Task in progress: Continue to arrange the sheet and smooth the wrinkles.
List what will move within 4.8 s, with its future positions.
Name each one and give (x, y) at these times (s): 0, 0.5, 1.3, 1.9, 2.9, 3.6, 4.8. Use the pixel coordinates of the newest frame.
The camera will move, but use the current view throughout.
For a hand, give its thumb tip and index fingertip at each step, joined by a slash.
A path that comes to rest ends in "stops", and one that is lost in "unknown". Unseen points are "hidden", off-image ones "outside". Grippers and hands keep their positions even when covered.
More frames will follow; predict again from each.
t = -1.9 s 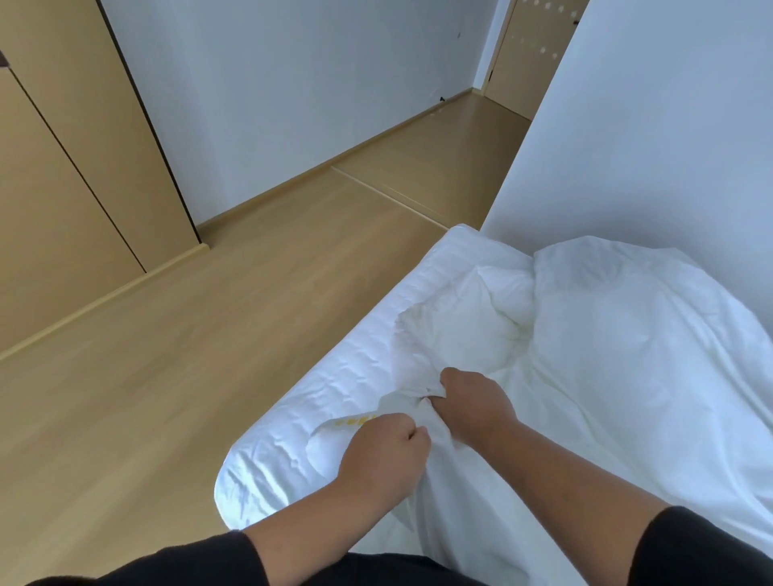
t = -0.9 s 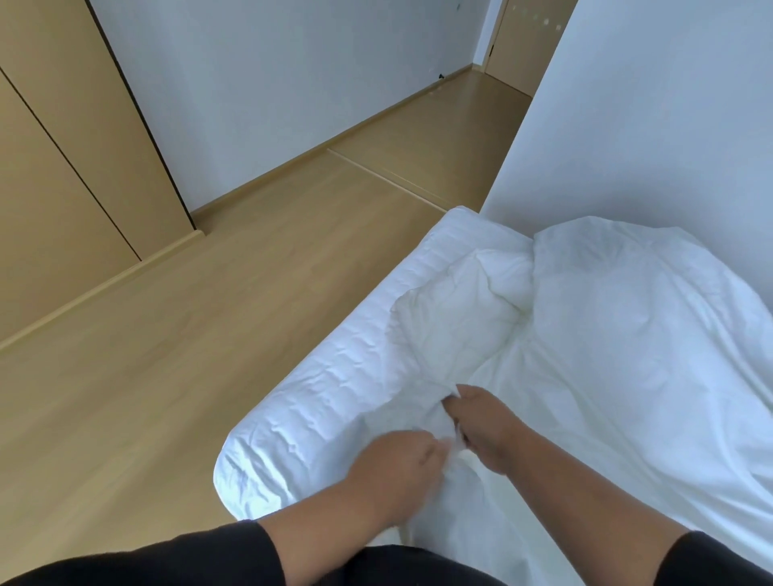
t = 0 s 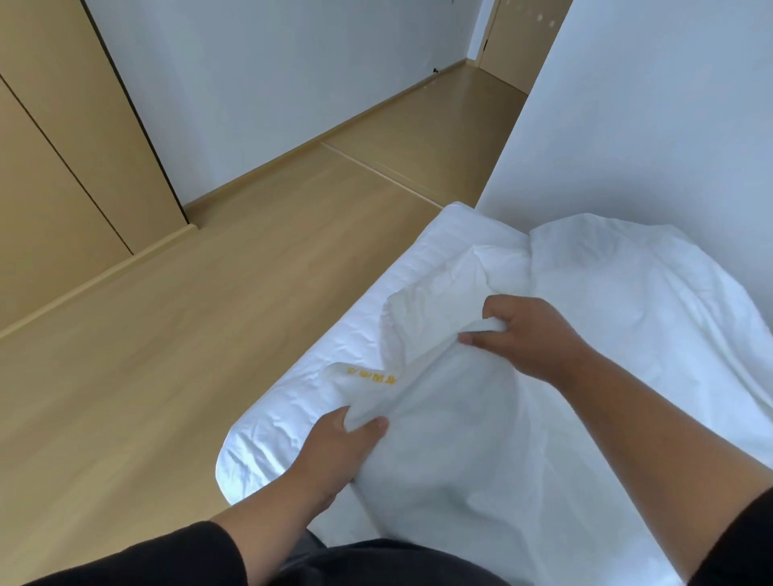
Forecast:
white duvet in its cover: (574, 393) (511, 385) (456, 352) (456, 352) (456, 352) (456, 352) (549, 383)
left hand: (386, 416)/(388, 410) (215, 517)/(201, 535) outside outside (271, 123)/(263, 127) (420, 134)/(415, 134) (549, 223)/(560, 231)
right hand: (459, 337)/(492, 336) (384, 420)/(383, 414) (168, 463)/(166, 469) (117, 314)/(124, 318) (340, 159)/(337, 159) (446, 191)/(444, 190) (492, 215)/(489, 212)

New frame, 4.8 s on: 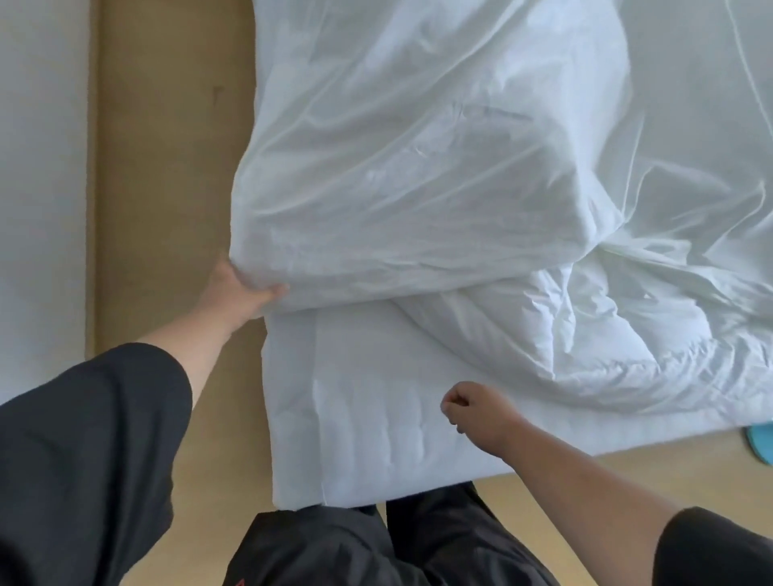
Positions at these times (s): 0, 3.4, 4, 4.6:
white duvet in its cover: (495, 181) (682, 81) (634, 96) (657, 142)
right hand: (451, 407)/(448, 417) (647, 410)/(642, 419) outside (714, 400)/(746, 428)

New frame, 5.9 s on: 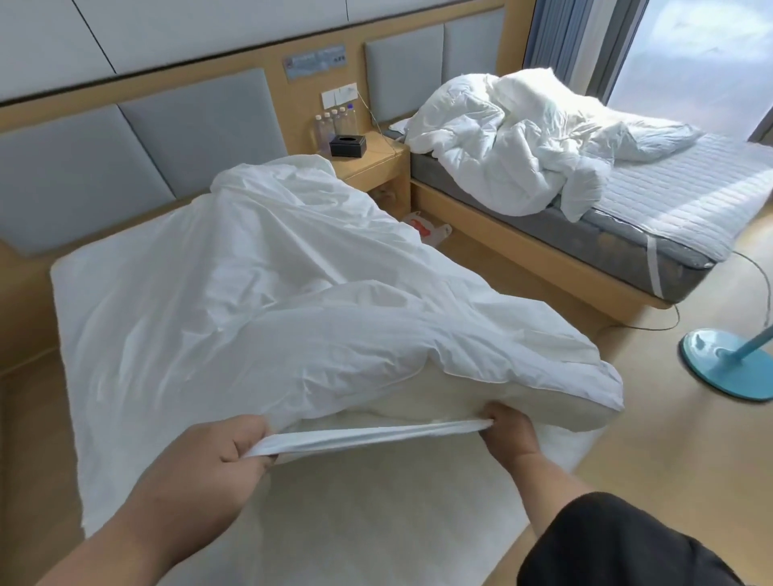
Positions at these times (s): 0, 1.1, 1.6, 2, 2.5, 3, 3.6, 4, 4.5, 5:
white duvet in its cover: (308, 314) (304, 298) (317, 325) (338, 330) (351, 322) (364, 331) (370, 359) (370, 359) (308, 367) (302, 407)
left hand: (265, 449)/(251, 466) (432, 515)/(410, 438) (478, 416)/(486, 423) (437, 456)/(430, 480) (549, 503)/(531, 534) (625, 440)/(606, 478) (584, 472)/(589, 495) (470, 536)/(471, 549) outside outside
right hand: (479, 427)/(479, 435) (412, 465)/(460, 491) (513, 416)/(522, 417) (531, 433)/(551, 444) (697, 401)/(736, 389) (710, 311)/(736, 306) (660, 376)/(651, 370) (535, 392)/(510, 382) (352, 484)/(309, 434) (362, 509)/(357, 538)

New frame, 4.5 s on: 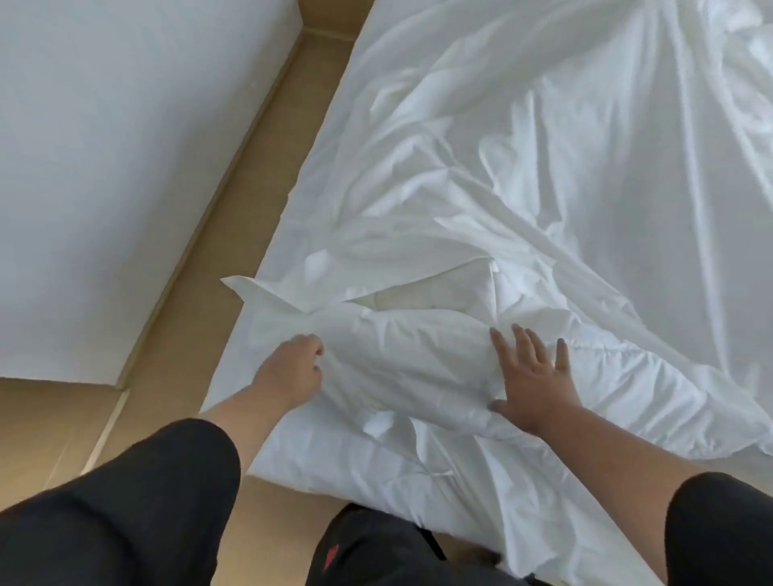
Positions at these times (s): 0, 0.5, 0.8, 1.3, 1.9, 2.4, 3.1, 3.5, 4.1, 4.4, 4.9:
white duvet in its cover: (531, 254) (495, 283) (462, 269) (473, 269) (492, 266) (570, 304) outside (743, 359) (614, 523) outside outside
left hand: (311, 365)/(316, 351) (285, 353)/(287, 361) (200, 352)/(187, 360) (180, 392)/(192, 387) (399, 403)/(386, 417) (437, 369)/(441, 371) (663, 438)/(662, 433) (558, 525)/(559, 512) outside outside outside
right hand: (487, 397)/(500, 323) (489, 435)/(458, 441) (388, 466)/(360, 465) (457, 464)/(456, 455) (581, 506)/(571, 493) (636, 544)/(624, 548) (673, 507)/(663, 472) outside/(738, 572) outside outside outside

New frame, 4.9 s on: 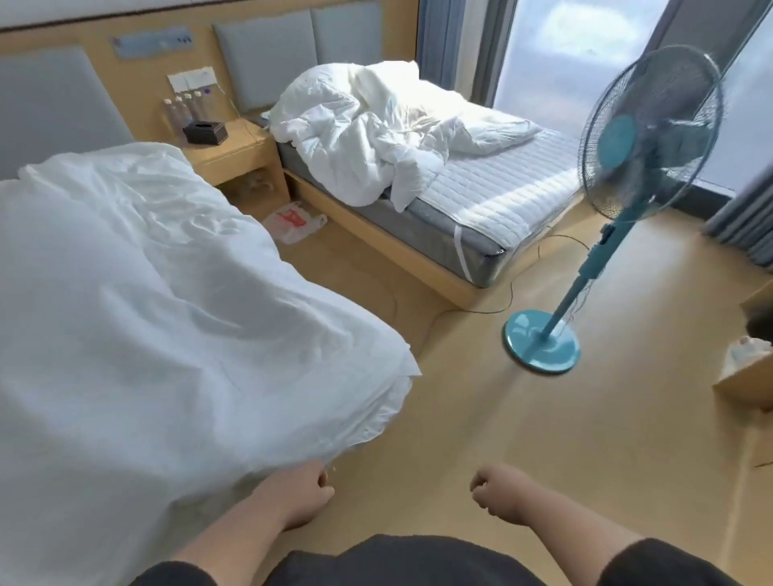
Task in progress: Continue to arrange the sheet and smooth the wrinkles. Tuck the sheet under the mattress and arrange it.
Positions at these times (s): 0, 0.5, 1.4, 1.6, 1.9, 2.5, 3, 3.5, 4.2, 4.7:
white duvet in its cover: (157, 338) (157, 338) (229, 352) (250, 340) (235, 304) (201, 285) (193, 255) (171, 250) (136, 257) (130, 263)
left hand: (329, 488)/(322, 495) (374, 385)/(374, 390) (357, 394)/(361, 398) (380, 373)/(380, 378) (381, 304)/(368, 305) (378, 253)/(365, 257) (368, 231)/(359, 215) (304, 218)/(322, 221) (290, 225)/(296, 222) (278, 184)/(276, 186)
right hand: (482, 494)/(474, 501) (517, 401)/(508, 406) (396, 347)/(399, 358) (406, 320)/(407, 327) (407, 259)/(404, 258) (368, 225)/(365, 228) (352, 209)/(353, 211) (343, 195)/(340, 206) (275, 118)/(264, 121) (290, 177)/(309, 197)

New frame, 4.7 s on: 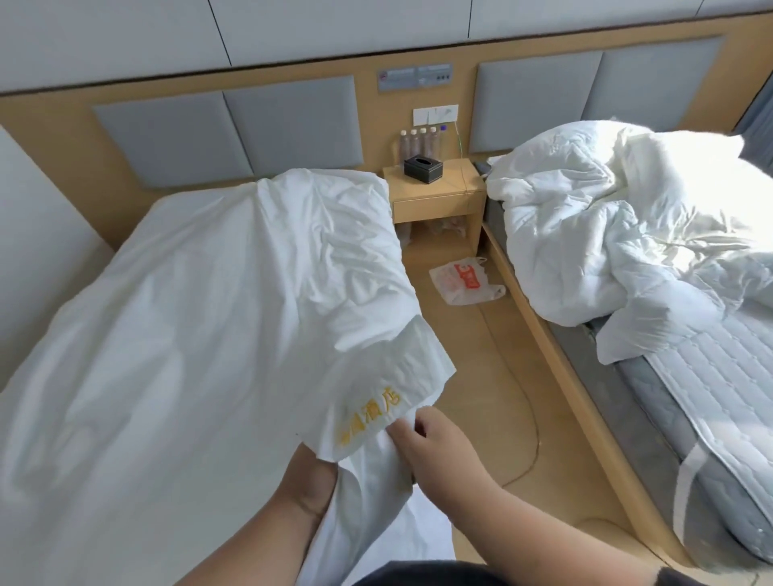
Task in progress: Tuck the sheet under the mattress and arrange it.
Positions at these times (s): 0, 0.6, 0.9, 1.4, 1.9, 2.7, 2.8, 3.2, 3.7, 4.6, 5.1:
white duvet in its cover: (217, 362) (159, 396) (149, 412) (87, 480) (132, 466) (313, 328) stops
left hand: (363, 422)/(367, 408) (236, 433)/(235, 434) (134, 492)/(140, 468) outside (345, 567)/(305, 569) (514, 557)/(528, 551) (559, 538)/(568, 538) (654, 492)/(651, 497) (521, 369)/(521, 372) (435, 188)/(435, 192) (385, 183)/(389, 185)
right hand: (388, 417)/(412, 445) (455, 334)/(459, 338) (440, 346)/(434, 332) (393, 211)/(379, 212) (396, 273)/(399, 286) (643, 541)/(653, 560) (679, 522)/(692, 543) outside (656, 356)/(660, 365) (492, 184)/(496, 188) (426, 169)/(432, 174)

